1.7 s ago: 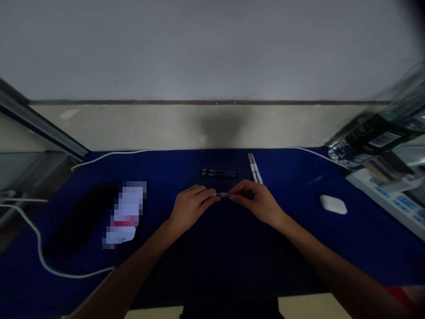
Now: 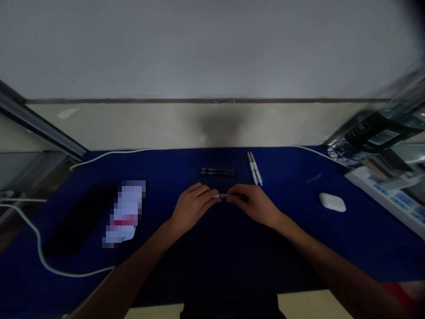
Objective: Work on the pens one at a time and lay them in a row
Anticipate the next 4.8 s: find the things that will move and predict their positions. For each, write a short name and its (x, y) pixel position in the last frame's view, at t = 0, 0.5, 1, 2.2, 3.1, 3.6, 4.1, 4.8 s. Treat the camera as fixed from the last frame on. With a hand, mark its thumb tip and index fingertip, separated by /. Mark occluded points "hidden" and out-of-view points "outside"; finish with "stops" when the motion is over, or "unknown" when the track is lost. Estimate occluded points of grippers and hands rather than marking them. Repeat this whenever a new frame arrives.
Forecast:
white click pen with gray grip: (218, 196) (218, 196) (218, 194) (220, 201) (248, 195) (251, 190) (255, 187) (257, 186)
left hand: (219, 197)/(218, 195) (219, 197)/(218, 195) (219, 196)/(217, 194) (222, 203)/(225, 191) (219, 199)/(221, 189) (219, 198)/(220, 199) (219, 200)/(215, 207) (219, 200)/(216, 206)
right hand: (226, 197)/(224, 201) (227, 195)/(227, 201) (227, 196)/(224, 198) (223, 204)/(230, 217) (254, 166)/(252, 184) (264, 160)/(267, 181) (269, 157)/(274, 178) (274, 156)/(276, 177)

